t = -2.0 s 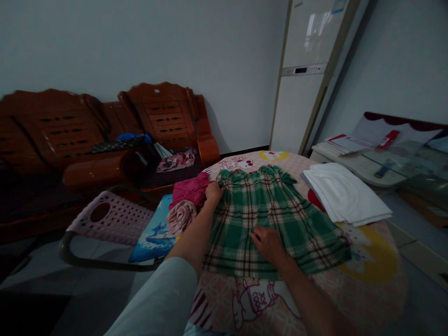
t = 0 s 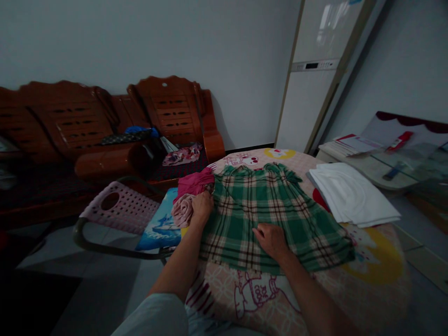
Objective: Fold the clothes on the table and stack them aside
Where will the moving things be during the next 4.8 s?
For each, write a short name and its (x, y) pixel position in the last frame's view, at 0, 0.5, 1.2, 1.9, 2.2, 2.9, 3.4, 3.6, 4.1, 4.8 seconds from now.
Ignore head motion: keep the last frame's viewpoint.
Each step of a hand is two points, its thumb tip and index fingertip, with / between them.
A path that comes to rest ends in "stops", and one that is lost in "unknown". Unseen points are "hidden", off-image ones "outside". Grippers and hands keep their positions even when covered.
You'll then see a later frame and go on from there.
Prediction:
left hand: (210, 197)/(208, 197) (226, 187)/(229, 187) (234, 178)/(237, 175) (202, 201)/(203, 203) unknown
right hand: (255, 229)/(260, 237) (253, 233)/(259, 237) (253, 231)/(258, 236) (255, 230)/(260, 236) (256, 229)/(261, 237) (256, 230)/(262, 237) (256, 261)/(255, 266) (256, 260)/(256, 267) (254, 259)/(254, 266) (246, 264)/(245, 271)

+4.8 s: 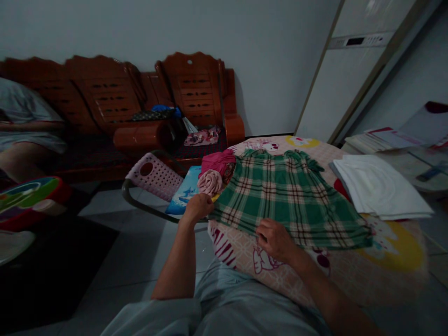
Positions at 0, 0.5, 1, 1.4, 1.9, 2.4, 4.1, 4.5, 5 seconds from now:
green plaid shirt: (281, 192) (281, 192) (279, 191) (272, 190) (263, 189) stops
left hand: (209, 205)/(211, 206) (206, 206)/(207, 209) (254, 186)/(257, 181) (250, 178)/(250, 172) (302, 196)/(304, 188) stops
right hand: (262, 234)/(260, 240) (260, 234)/(257, 238) (252, 237)/(255, 240) (320, 217)/(314, 218) (362, 234)/(361, 229) (381, 240)/(378, 240) (324, 151)/(321, 147) (318, 167)/(318, 167) (320, 170)/(320, 168)

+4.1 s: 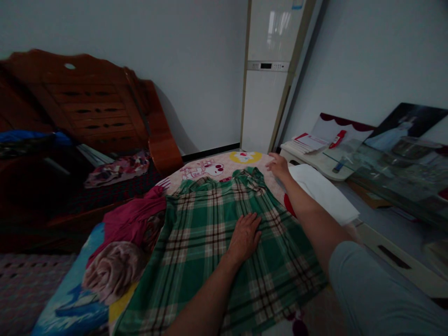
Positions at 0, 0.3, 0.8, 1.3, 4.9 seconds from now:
green plaid shirt: (221, 237) (220, 237) (220, 237) (220, 237) (234, 235)
left hand: (259, 233)/(263, 219) (259, 233)/(262, 219) (259, 232)/(262, 219) (259, 233)/(262, 219) (194, 192)/(190, 186)
right hand: (269, 169)/(265, 164) (268, 185)/(268, 185) (270, 188)/(270, 185) (274, 187)/(274, 185) (261, 179)/(265, 176)

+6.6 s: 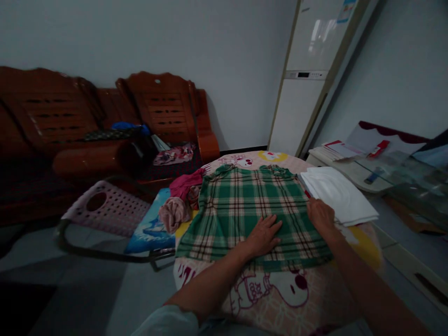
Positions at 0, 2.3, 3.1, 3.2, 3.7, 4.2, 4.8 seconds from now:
left hand: (279, 240)/(282, 223) (188, 227)/(184, 229) (249, 257)/(252, 255) (249, 255)/(252, 255) (246, 257)/(253, 252) (252, 268)/(252, 267) (251, 262)/(254, 262)
right hand: (311, 205)/(311, 206) (341, 241)/(346, 244) (266, 257)/(264, 258) (266, 257)/(263, 258) (271, 257)/(264, 258) (275, 261)/(265, 261) (270, 257)/(266, 261)

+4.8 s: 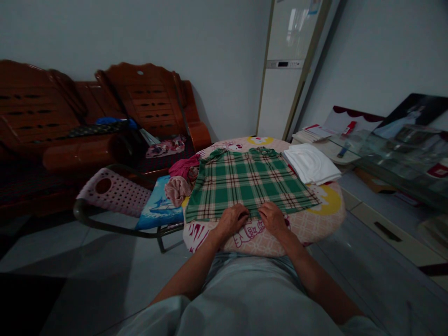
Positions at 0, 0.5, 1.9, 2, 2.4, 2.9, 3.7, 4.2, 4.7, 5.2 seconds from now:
left hand: (246, 216)/(249, 216) (246, 211)/(248, 213) (247, 218)/(251, 218) (247, 219)/(251, 219) (249, 222)/(250, 222) (194, 198)/(195, 196) (182, 213)/(178, 214) (235, 195)/(237, 191) (260, 203)/(266, 202) (265, 210)/(274, 210)
right hand: (261, 213)/(258, 216) (260, 213)/(257, 215) (268, 218)/(264, 220) (268, 218)/(264, 221) (266, 216)/(261, 219) (246, 216)/(242, 219) (240, 220)/(240, 224) (239, 224)/(238, 223) (292, 210)/(286, 211) (295, 211)/(290, 212)

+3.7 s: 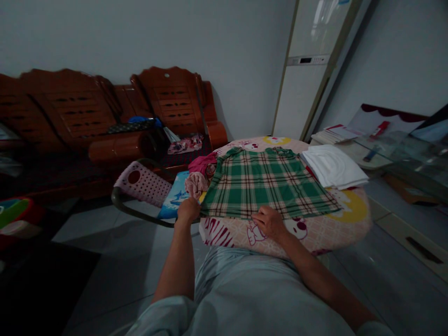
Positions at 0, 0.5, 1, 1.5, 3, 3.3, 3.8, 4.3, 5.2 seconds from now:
left hand: (199, 206)/(196, 207) (250, 193)/(253, 190) (276, 203)/(282, 203) (280, 210)/(290, 211) (290, 226)/(297, 218) (286, 213)/(290, 210) (259, 204)/(259, 194) (232, 196)/(230, 187) (218, 189)/(216, 190)
right hand: (254, 218)/(255, 222) (253, 222)/(252, 221) (309, 214)/(303, 213) (313, 214)/(307, 215) (318, 199)/(319, 198) (296, 199)/(297, 202) (273, 205)/(274, 208) (267, 208)/(266, 205) (255, 197)/(254, 201)

